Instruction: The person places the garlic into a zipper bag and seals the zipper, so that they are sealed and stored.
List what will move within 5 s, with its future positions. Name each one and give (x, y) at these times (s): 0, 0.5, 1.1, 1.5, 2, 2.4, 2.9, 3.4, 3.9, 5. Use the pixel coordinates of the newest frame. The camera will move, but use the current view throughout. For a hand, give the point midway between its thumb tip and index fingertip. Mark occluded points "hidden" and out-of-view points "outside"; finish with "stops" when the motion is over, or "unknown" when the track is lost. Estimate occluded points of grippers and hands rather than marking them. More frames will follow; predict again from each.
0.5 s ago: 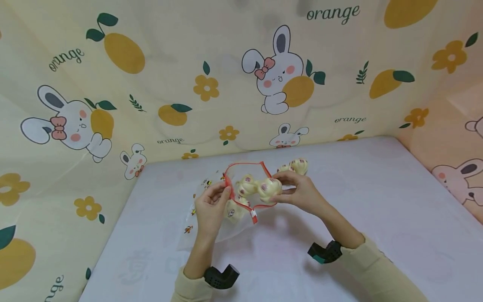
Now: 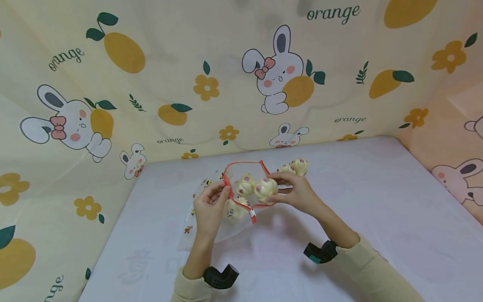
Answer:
clear zipper bag with red seal: (228, 203) (228, 202) (228, 203) (228, 202) (230, 194) (224, 186) (230, 190) (236, 194) stops
garlic bulb: (245, 185) (245, 185) (245, 185) (245, 185) (233, 186) (221, 188) hidden hidden hidden hidden
garlic bulb: (266, 190) (259, 192) (255, 196) (255, 197) (248, 190) (232, 194) (232, 195) (235, 200) stops
left hand: (233, 186) (232, 185) (230, 184) (228, 183) (216, 178) (203, 171) (215, 175) (219, 180) stops
right hand: (271, 189) (265, 190) (268, 193) (280, 193) (271, 187) (266, 172) (276, 172) (305, 167) (309, 162) (306, 163)

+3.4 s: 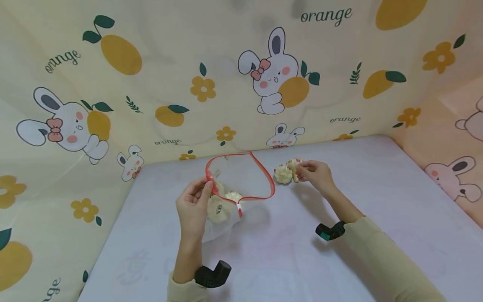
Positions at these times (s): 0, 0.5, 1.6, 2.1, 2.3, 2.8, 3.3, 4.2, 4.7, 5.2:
right hand: (301, 167) (306, 161) (303, 163) (303, 164) (303, 164) (306, 163) (307, 161) (308, 159) (308, 157) (306, 155)

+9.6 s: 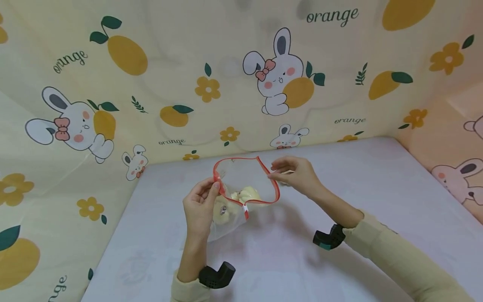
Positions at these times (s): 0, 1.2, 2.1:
right hand: (275, 172) (296, 166) (297, 170)

